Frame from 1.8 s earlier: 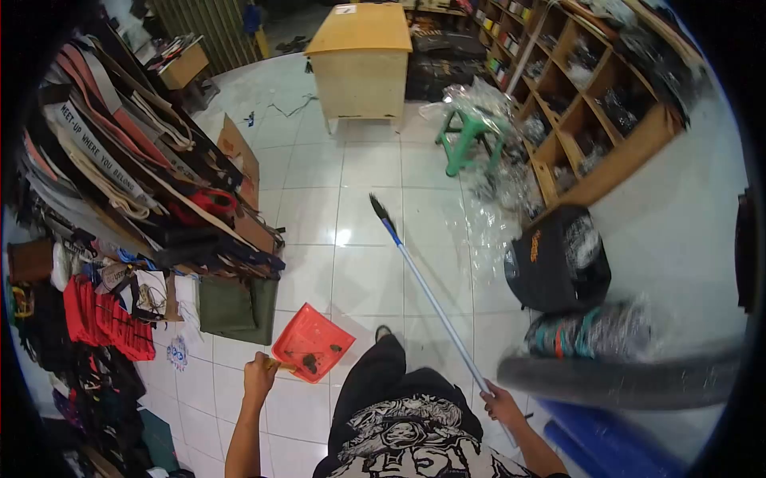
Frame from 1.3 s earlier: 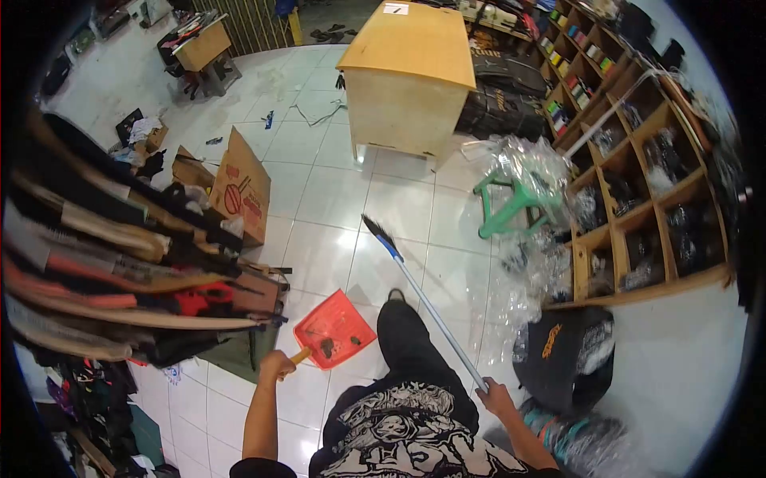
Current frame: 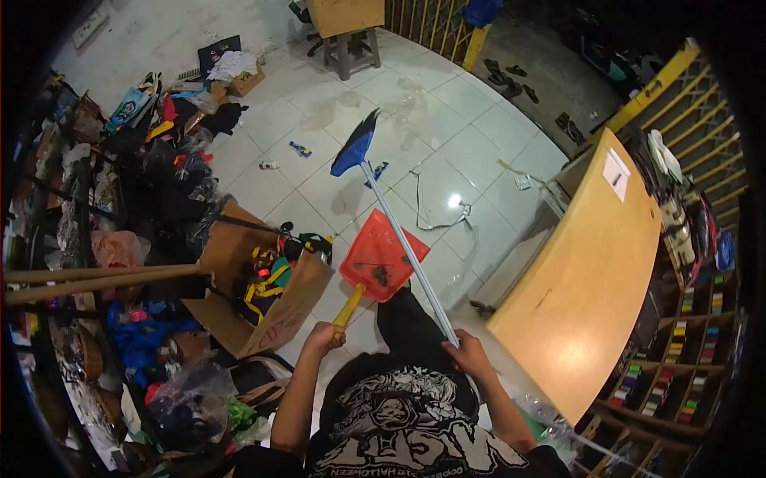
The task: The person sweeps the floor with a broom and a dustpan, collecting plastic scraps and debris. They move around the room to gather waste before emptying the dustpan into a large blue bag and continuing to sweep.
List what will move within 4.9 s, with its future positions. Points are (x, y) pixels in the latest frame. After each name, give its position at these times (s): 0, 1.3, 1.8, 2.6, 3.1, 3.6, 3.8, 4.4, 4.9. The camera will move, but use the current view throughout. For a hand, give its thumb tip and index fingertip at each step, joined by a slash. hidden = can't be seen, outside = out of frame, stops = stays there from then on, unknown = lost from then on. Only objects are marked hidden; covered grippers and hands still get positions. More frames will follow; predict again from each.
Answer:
blue broom with long gray handle: (385, 209) (270, 115) (306, 86) (331, 64) (307, 93) (298, 118) (300, 122) (285, 95) (299, 111)
red dustpan with yellow handle: (381, 259) (297, 160) (303, 166) (299, 171) (288, 167) (281, 156) (282, 153) (277, 151) (286, 167)
blue snack wrapper: (300, 149) (300, 149) (301, 134) (288, 108) (277, 116) hidden hidden hidden hidden
red and white wrapper: (268, 165) (268, 165) (299, 147) (292, 147) (287, 146) hidden hidden hidden hidden
crumpled clear plastic bag: (318, 116) (318, 116) (318, 116) (302, 71) (278, 104) (279, 156) (278, 160) (276, 154) (285, 170)
left hand: (342, 328)/(343, 331) (322, 180)/(327, 185) (306, 180)/(309, 188) (285, 201)/(283, 202) (275, 195)/(274, 198) (270, 175)/(272, 178) (270, 175)/(272, 178) (270, 168)/(272, 173) (274, 191)/(274, 194)
right hand: (445, 347)/(451, 342) (299, 114)/(300, 114) (350, 77)/(351, 80) (352, 64)/(354, 68) (337, 83)/(341, 88) (334, 97)/(339, 103) (338, 96)/(343, 103) (316, 83)/(317, 85) (340, 81)/(344, 86)

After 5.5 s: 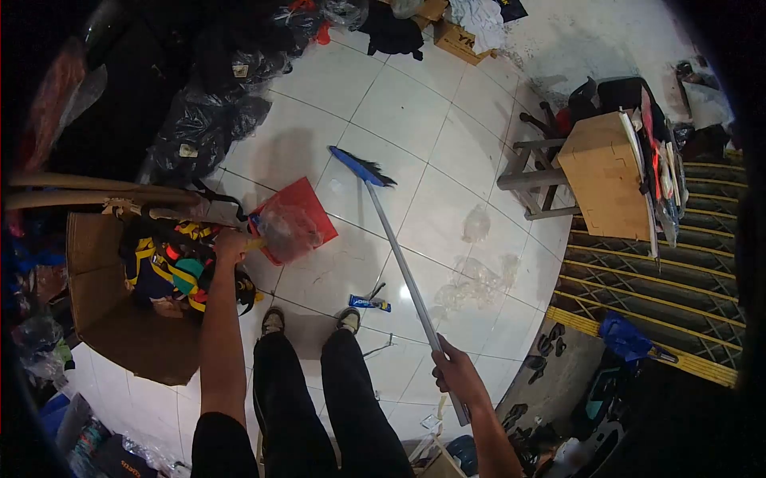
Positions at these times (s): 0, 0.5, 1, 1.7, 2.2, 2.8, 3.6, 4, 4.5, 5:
blue broom with long gray handle: (397, 251) (386, 265) (346, 288) (511, 284) (430, 296) (430, 288) (466, 299) (496, 339) (509, 374) (493, 339)
red dustpan with yellow handle: (292, 223) (289, 222) (290, 223) (369, 218) (386, 218) (385, 219) (383, 212) (378, 198) (377, 194) (383, 195)
crumpled clear plastic bag: (288, 228) (286, 226) (286, 226) (355, 220) (369, 218) (366, 218) (366, 215) (364, 196) (364, 191) (372, 190)
small clear plastic bag: (475, 223) (475, 223) (475, 223) (475, 235) (398, 255) (392, 256) (392, 256) (392, 256) (371, 225) (373, 219)
small white paper scrap: (359, 161) (359, 161) (306, 211) (357, 214) (361, 213) (367, 213) (365, 215) (369, 216) hidden hidden
left hand: (239, 235)/(240, 244) (240, 236)/(236, 240) (240, 241)/(239, 245) (327, 209)/(318, 210) (356, 214)/(349, 215) (355, 219)/(345, 217) (348, 212)/(338, 210) (344, 208)/(333, 206) (352, 206)/(336, 202) (359, 204)/(349, 198)
right hand: (435, 354)/(436, 339) (443, 406)/(443, 389) (417, 433)/(413, 417) (512, 340)/(507, 338) (458, 409)/(448, 399) (508, 460)/(499, 463) (492, 461)/(480, 466) (490, 466)/(482, 472) (492, 470)/outside (479, 461)/(474, 468)

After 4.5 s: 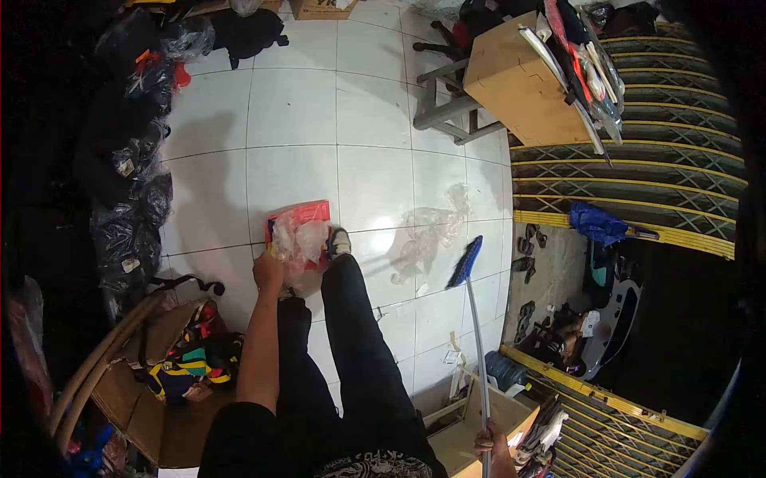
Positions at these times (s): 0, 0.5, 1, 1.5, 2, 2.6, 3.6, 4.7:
blue broom with long gray handle: (478, 337) (449, 320) (507, 268) (490, 273) (428, 311) (361, 320) (420, 364) outside
red dustpan with yellow handle: (298, 233) (303, 238) (323, 235) (343, 242) (325, 237) (319, 238) (408, 253) (401, 431)
blue and yellow snack wrapper: (347, 293) (347, 293) (347, 293) (347, 293) (368, 258) (322, 265) (393, 302) (364, 438)
crumpled clear plastic bag: (286, 239) (290, 241) (308, 241) (330, 245) (315, 244) (307, 246) (384, 267) (389, 425)
small clear plastic bag: (311, 239) (309, 237) (318, 242) (329, 243) (316, 243) hidden hidden hidden
large clear plastic scrap: (431, 232) (431, 232) (431, 232) (426, 243) (366, 254) (309, 288) (364, 277) (311, 380)
left hand: (283, 257)/(269, 260) (287, 260)/(277, 257) (285, 259)/(272, 261) (298, 263)/(292, 264) (289, 265)/(281, 263) (301, 266)/(288, 264) (371, 269)/(370, 271) (408, 412)/(405, 410)
right hand: (491, 419)/(490, 432) (472, 422)/(471, 427) (512, 337)/(510, 333) (498, 312)/(498, 307) (449, 386)/(447, 375) (393, 427)/(394, 411) outside/(426, 462) outside

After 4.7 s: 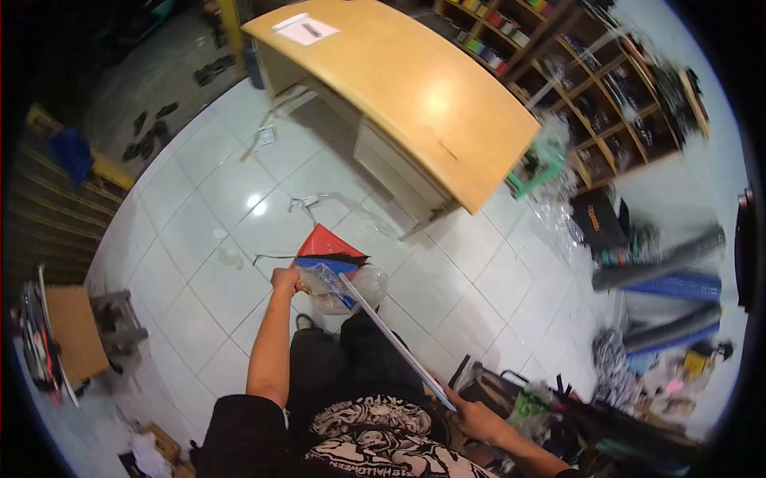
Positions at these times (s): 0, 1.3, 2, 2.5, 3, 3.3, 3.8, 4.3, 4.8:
blue broom with long gray handle: (375, 318) (575, 318) (620, 313) (635, 346) (647, 371) (649, 383) (655, 397) (661, 395) (669, 394)
red dustpan with yellow handle: (327, 253) (551, 275) (601, 298) (621, 337) (631, 366) (638, 379) (645, 387) (651, 381) (663, 376)
blue and yellow snack wrapper: (347, 299) hidden hidden hidden hidden (605, 387) (618, 397) hidden hidden
crumpled clear plastic bag: (321, 281) (511, 274) (573, 291) (599, 327) (613, 360) (622, 374) (630, 385) (638, 379) (651, 374)
large clear plastic scrap: (363, 288) (514, 302) (565, 320) (585, 350) (598, 381) (607, 395) (619, 402) (631, 393) (647, 383)
left hand: (295, 274)/(296, 275) (536, 259)/(534, 259) (598, 279)/(597, 279) (620, 321)/(620, 321) (632, 355)/(631, 355) (639, 367)/(638, 367) (646, 376)/(646, 377) (652, 372)/(651, 372) (663, 370)/(663, 369)
right hand: (450, 414)/(447, 385) (568, 384)/(570, 373) (620, 337)/(618, 337) (637, 358)/(632, 361) (650, 378)/(647, 378) (652, 389)/(649, 392) (654, 409)/(652, 409) (658, 410)/(658, 408) (665, 409)/(666, 406)

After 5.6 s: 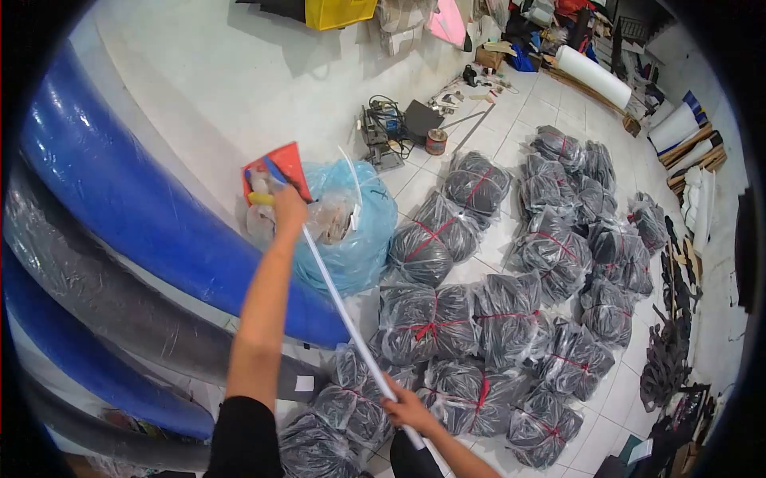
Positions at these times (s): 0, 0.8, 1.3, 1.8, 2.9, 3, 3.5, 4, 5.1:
blue broom with long gray handle: (334, 294) (374, 278) (347, 302) (351, 287) (346, 330) (353, 346) outside outside hidden
red dustpan with yellow handle: (275, 174) (299, 176) (284, 188) (291, 175) (179, 191) (140, 223) outside outside hidden
crumpled clear plastic bag: (263, 220) (305, 229) (305, 229) (305, 229) (305, 229) (305, 229) hidden hidden hidden
left hand: (294, 196)/(295, 197) (298, 250)/(293, 230) (284, 234)/(276, 221) (260, 216)/(257, 203) (103, 296)/(103, 276) (85, 349)/(86, 326) unknown
right hand: (383, 405)/(382, 375) (415, 422)/(414, 393) (385, 416)/(387, 389) (399, 440)/(403, 408) (389, 429)/(390, 400) (398, 445)/(399, 416) outside outside unknown

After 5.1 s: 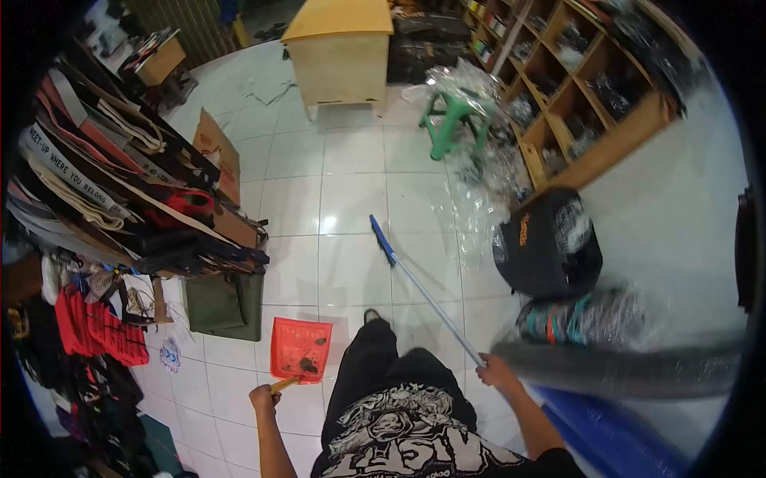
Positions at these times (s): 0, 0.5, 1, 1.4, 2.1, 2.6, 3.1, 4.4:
blue broom with long gray handle: (419, 287) (369, 160) (280, 66) (229, 49) (234, 60) (237, 31) (241, 42) (250, 35)
red dustpan with yellow handle: (299, 351) (295, 207) (254, 102) (234, 79) (218, 67) (209, 58) (211, 63) (221, 63)
small clear packet with white label: hidden hidden hidden (310, 53) (310, 53) (310, 53) (310, 53) (251, 32)
left hand: (269, 384)/(272, 385) (276, 242)/(284, 245) (250, 126)/(254, 128) (230, 91)/(235, 94) (216, 65)/(218, 65) (203, 63)/(204, 64) (192, 69)/(194, 71) (204, 67)/(204, 69)
right hand: (478, 370)/(476, 358) (426, 204)/(436, 206) (330, 64)/(338, 65) (262, 46)/(262, 46) (254, 47)/(254, 50) (252, 26)/(256, 29) (252, 40)/(254, 39) (238, 39)/(244, 39)

